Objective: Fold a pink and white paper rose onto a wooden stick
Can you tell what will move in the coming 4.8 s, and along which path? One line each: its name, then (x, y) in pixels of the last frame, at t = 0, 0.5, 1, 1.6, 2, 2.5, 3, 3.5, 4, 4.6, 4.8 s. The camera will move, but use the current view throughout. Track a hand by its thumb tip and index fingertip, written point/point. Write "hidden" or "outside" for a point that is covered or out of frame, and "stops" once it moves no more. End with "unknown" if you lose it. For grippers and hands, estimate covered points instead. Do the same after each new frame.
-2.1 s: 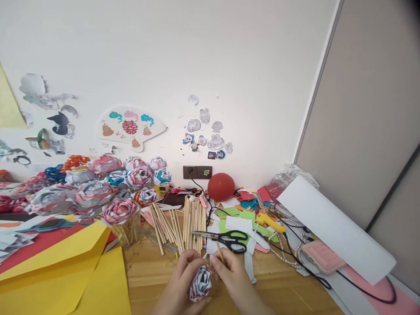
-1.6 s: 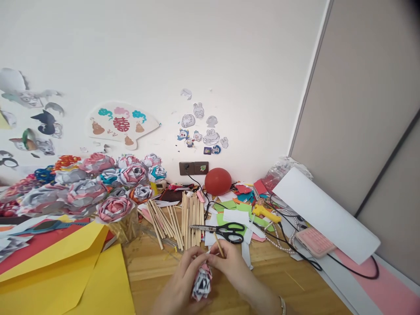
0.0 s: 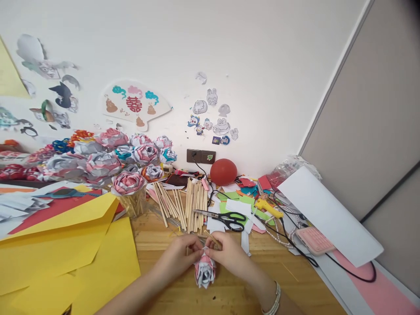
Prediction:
pink and white paper rose: (205, 271) (209, 243) (202, 253) (195, 245) (197, 250) (197, 255) (198, 253) (197, 253) (194, 255) stops
wooden stick: (215, 241) (230, 231) (222, 235) (210, 245) (224, 242) (221, 253) (219, 255) (216, 258) (215, 259) stops
left hand: (204, 251)/(203, 259) (200, 244)/(201, 222) (203, 258)/(214, 239) (196, 251)/(205, 232) (201, 255)/(207, 238) (203, 262)/(207, 243) (205, 260)/(207, 242) (206, 261)/(207, 242) (207, 263)/(207, 243) (208, 258)/(205, 248) (206, 258)/(205, 248)
right hand: (208, 252)/(207, 252) (214, 232)/(217, 232) (207, 240)/(210, 239) (205, 247)/(201, 234) (208, 237)/(209, 240) (210, 243)/(212, 246) (210, 240)/(211, 246) (209, 245)/(209, 247) (207, 249)/(205, 248) stops

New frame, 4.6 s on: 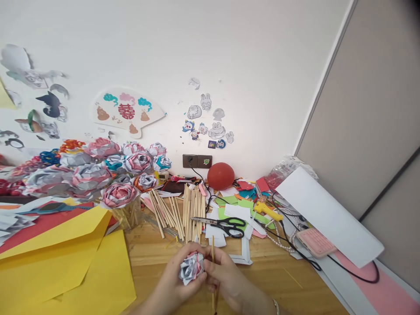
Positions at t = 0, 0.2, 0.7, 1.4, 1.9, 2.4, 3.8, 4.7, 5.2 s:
pink and white paper rose: (192, 268) (192, 268) (192, 268) (192, 267) (192, 268) (192, 265) (202, 276) (207, 281) (208, 282)
wooden stick: (213, 272) (213, 272) (213, 272) (213, 270) (213, 271) (216, 268) (222, 246) (216, 245) (216, 246)
left hand: (207, 271)/(204, 260) (205, 270)/(204, 260) (204, 270)/(202, 259) (204, 270)/(202, 256) (203, 270)/(202, 258) (201, 269)/(195, 234) (209, 312)/(209, 252) (206, 262)/(205, 265) (203, 261)/(206, 264)
right hand: (204, 262)/(204, 260) (204, 261)/(204, 260) (204, 261)/(205, 261) (203, 260)/(204, 260) (203, 261)/(204, 261) (205, 260)/(206, 258) (206, 254)/(212, 253) (209, 263)/(209, 260) (209, 264)/(208, 260)

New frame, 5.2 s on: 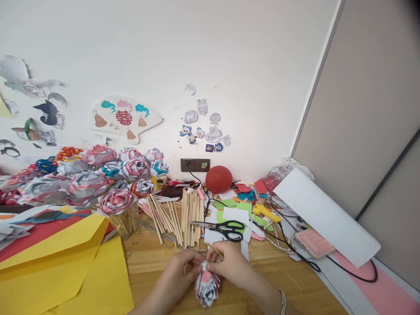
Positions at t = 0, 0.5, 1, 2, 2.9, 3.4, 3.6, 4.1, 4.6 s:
pink and white paper rose: (207, 287) (208, 289) (207, 290) (206, 288) (207, 291) (206, 288) (207, 280) (201, 267) (198, 262)
wooden stick: (215, 250) (211, 254) (210, 258) (209, 259) (208, 261) (208, 261) (212, 251) (218, 244) (219, 250)
left hand: (202, 266)/(205, 269) (202, 268)/(205, 272) (202, 270)/(200, 278) (200, 269)/(204, 275) (204, 271)/(205, 278) (203, 269)/(201, 279) (204, 266)/(207, 261) (205, 272)/(207, 252) (201, 266)/(203, 249)
right hand: (208, 269)/(207, 265) (210, 270)/(208, 268) (210, 270)/(208, 272) (209, 267)/(210, 273) (211, 271)/(211, 275) (209, 269)/(209, 272) (212, 259)/(211, 262) (207, 252)/(206, 253) (207, 252)/(200, 245)

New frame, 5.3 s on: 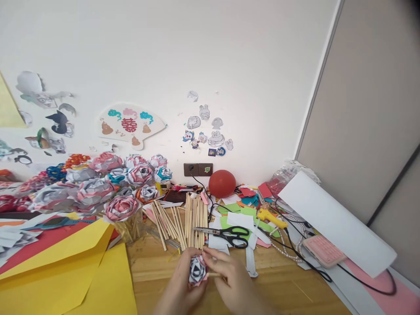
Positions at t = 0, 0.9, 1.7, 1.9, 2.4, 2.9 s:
pink and white paper rose: (198, 270) (195, 272) (191, 269) (187, 268) (190, 268) (197, 271)
wooden stick: (215, 275) (219, 285) (218, 284) (214, 285) (223, 279) (217, 253)
left hand: (203, 274)/(207, 258) (204, 276)/(205, 261) (204, 269)/(202, 260) (201, 266)/(197, 257) (200, 271)/(199, 257) (199, 276)/(201, 255)
right hand: (216, 277)/(199, 253) (212, 274)/(202, 271) (209, 278)/(197, 268) (208, 280)/(196, 259) (210, 276)/(200, 265) (220, 259)/(212, 253)

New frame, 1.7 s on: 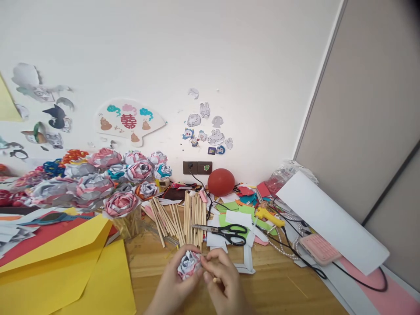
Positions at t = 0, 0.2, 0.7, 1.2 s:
wooden stick: (216, 280) (212, 281) (221, 276) (215, 250)
left hand: (203, 266)/(200, 256) (200, 262)/(196, 254) (199, 267)/(197, 254) (197, 272)/(199, 252)
right hand: (207, 274)/(196, 265) (206, 276)/(195, 256) (208, 272)/(198, 261) (218, 256)/(210, 250)

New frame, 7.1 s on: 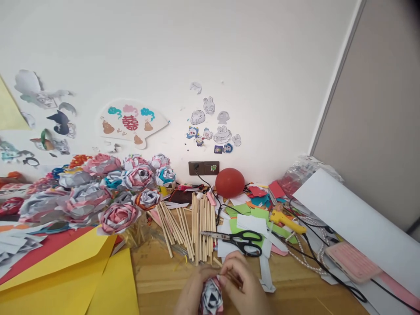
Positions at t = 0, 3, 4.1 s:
pink and white paper rose: (211, 297) (212, 298) (210, 286)

